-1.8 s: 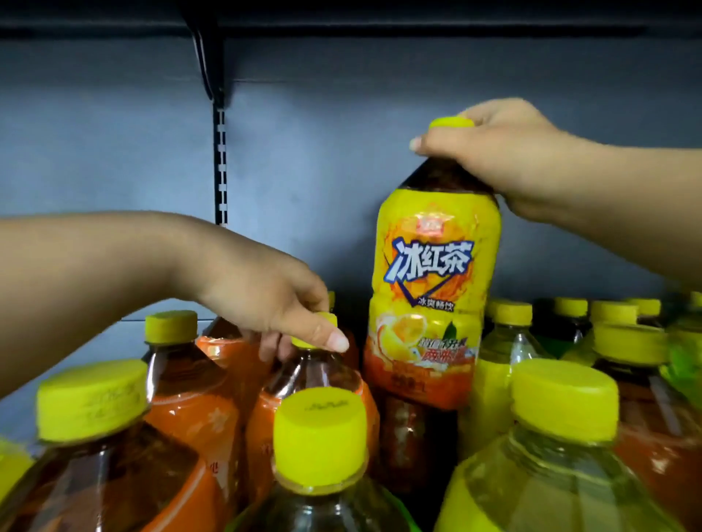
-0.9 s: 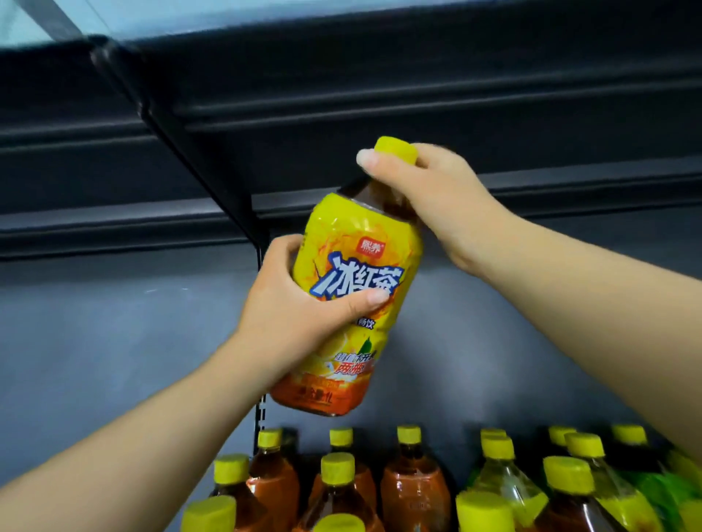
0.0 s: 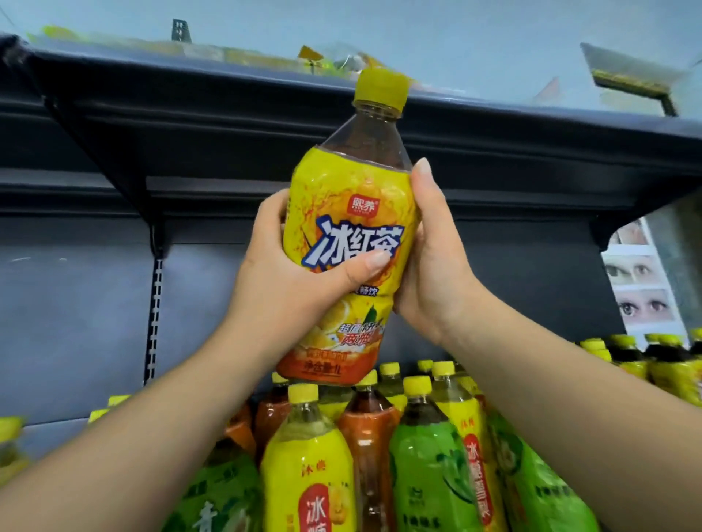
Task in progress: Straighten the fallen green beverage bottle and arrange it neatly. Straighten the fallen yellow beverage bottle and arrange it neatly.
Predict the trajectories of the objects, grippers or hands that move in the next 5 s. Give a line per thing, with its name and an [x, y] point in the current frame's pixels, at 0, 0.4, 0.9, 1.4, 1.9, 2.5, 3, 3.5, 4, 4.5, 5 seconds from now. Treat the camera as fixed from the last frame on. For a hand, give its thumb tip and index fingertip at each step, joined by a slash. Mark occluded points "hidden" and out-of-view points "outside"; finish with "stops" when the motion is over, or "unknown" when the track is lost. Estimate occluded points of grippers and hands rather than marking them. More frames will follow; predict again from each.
iced black tea bottle with yellow label: [346, 241] [357, 361] outside outside outside outside outside outside [689, 410] [644, 419] [608, 411]
yellow pear drink bottle: [307, 477] [307, 477] [307, 477] outside outside hidden outside outside outside outside outside
left hand: [392, 269]/[323, 199] [475, 395]/[344, 296] outside unknown
right hand: [406, 168]/[323, 195] [473, 273]/[424, 325] [384, 469]/[365, 492] [291, 511]/[315, 489] outside/[336, 519] outside outside outside outside outside outside

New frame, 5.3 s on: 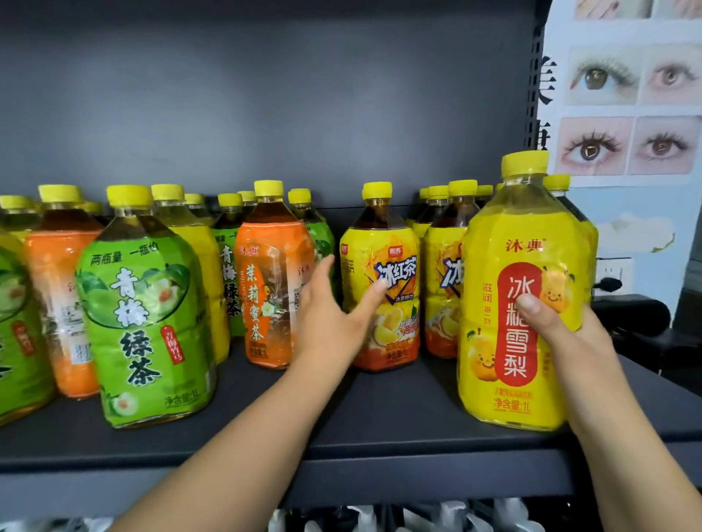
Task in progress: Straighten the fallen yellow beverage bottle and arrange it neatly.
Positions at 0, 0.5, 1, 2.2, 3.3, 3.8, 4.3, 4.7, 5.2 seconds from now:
yellow pear drink bottle: [522, 302] [445, 311] [380, 301] [362, 303] stops
orange jasmine honey tea bottle: [274, 280] [276, 281] [281, 284] outside outside outside outside outside outside
green plum tea bottle: [148, 316] [148, 316] [148, 316] [151, 312] outside outside outside outside outside
left hand: [383, 280]/[326, 245] [300, 269]/[230, 246] [291, 263]/[252, 268] outside outside unknown
right hand: [542, 320]/[509, 281] [466, 338]/[437, 286] [377, 312]/[387, 272] [116, 310]/[203, 275] outside outside outside outside outside

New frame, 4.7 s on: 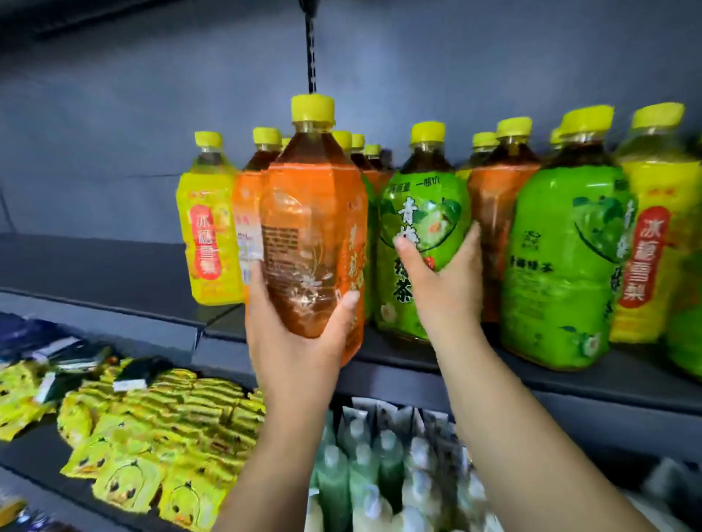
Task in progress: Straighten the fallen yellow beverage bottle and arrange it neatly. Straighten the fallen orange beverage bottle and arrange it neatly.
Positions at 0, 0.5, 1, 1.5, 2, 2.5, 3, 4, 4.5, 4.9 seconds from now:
orange jasmine honey tea bottle: [314, 236] [364, 232] [394, 235] [398, 246] [398, 246] [398, 246] hidden hidden hidden hidden
green plum tea bottle: [423, 236] [441, 238] [458, 236] [458, 236] [458, 236] [458, 236] hidden hidden hidden hidden
left hand: [357, 295]/[259, 251] [404, 280]/[312, 240] [400, 272]/[332, 234] [430, 302]/[410, 253] outside outside outside outside outside outside
right hand: [393, 233]/[473, 213] [445, 245]/[475, 219] [420, 249]/[445, 230] [550, 288]/[530, 296] outside outside outside outside outside outside

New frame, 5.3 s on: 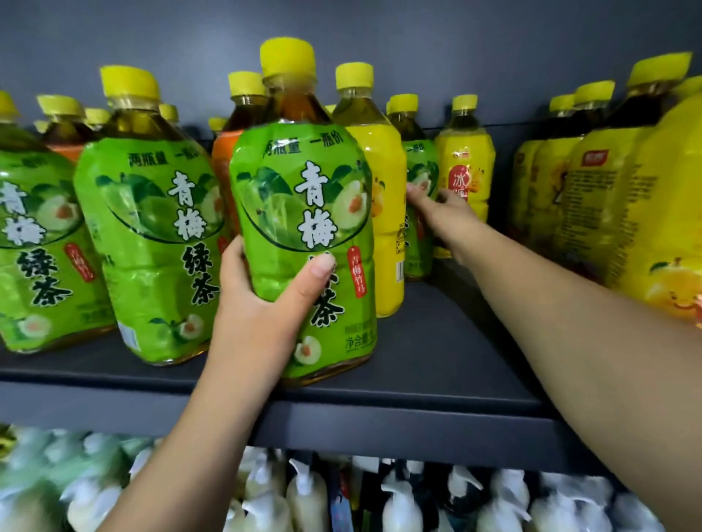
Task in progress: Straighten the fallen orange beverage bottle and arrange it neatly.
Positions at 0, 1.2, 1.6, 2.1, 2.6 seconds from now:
yellow pear drink bottle: [671, 219] [671, 219] [671, 219] outside [538, 225]
yellow pear drink bottle: [378, 197] [378, 197] [378, 197] [358, 174] [342, 185]
green plum tea bottle: [305, 225] [272, 231] stops
green plum tea bottle: [417, 192] [432, 238] stops
left hand: [341, 260]/[270, 222] [319, 15]/outside [408, 56]/[397, 44] [397, 89]/[371, 122] [374, 97]/[370, 125]
right hand: [403, 179]/[435, 184] [464, 109]/[528, 23] outside [691, 68]/[692, 58] [491, 78]/[513, 88]

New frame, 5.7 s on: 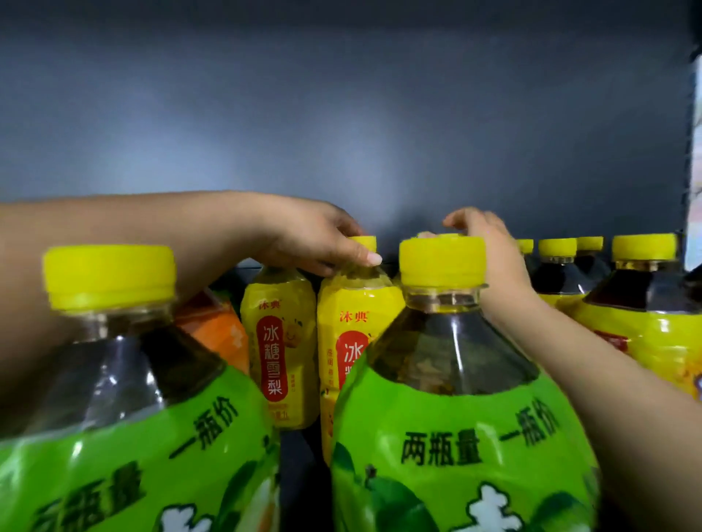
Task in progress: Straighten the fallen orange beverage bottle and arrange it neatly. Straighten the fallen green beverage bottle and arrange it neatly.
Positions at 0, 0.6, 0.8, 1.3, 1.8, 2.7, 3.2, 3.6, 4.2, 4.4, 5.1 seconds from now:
green plum tea bottle: [132, 450] [163, 517] [182, 521] outside [463, 491] [520, 479] stops
green plum tea bottle: [463, 439] [440, 473] [417, 502] outside [701, 503] hidden hidden hidden hidden hidden hidden
right hand: [422, 234]/[442, 217] [365, 388]/[343, 368] [298, 318]/[320, 349] outside/[441, 335] outside unknown

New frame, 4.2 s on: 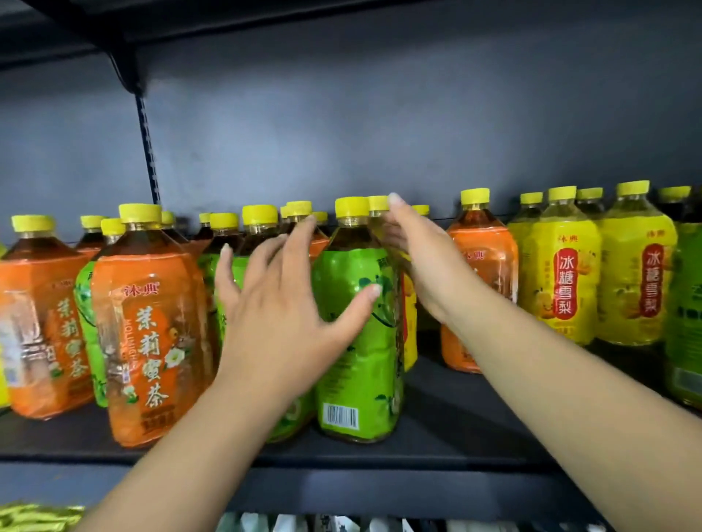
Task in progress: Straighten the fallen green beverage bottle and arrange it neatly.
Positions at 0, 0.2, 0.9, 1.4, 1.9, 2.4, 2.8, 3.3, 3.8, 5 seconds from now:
green plum tea bottle: [263, 324] [257, 319] [242, 320] [233, 318] [264, 339] stops
green plum tea bottle: [358, 329] [359, 330] [344, 330] [346, 324] [331, 322] stops
yellow pear drink bottle: [404, 296] [404, 296] [399, 298] [453, 315] [574, 309] [594, 291] [547, 283] [514, 280] [523, 277] [506, 269]
orange jasmine honey tea bottle: [483, 274] [483, 274] [483, 274] [483, 274] [483, 274] [473, 287] [420, 291] [410, 288] stops
left hand: [376, 285]/[308, 217] [408, 274]/[331, 211] [379, 272]/[310, 218] [374, 271]/[319, 223] [469, 320]/[440, 272] [496, 266]/[453, 269] [452, 262]/[381, 269] [441, 268]/[372, 250] [535, 321]/[464, 278] [513, 312]/[449, 269]
right hand: [379, 198]/[369, 208] [389, 195]/[391, 207] [385, 281]/[400, 275] [469, 300]/[461, 277] [595, 284]/[631, 248] [572, 274]/[609, 250] [527, 274]/[559, 259] [495, 305]/[537, 276] [535, 284]/[579, 270] [545, 279]/[586, 269]

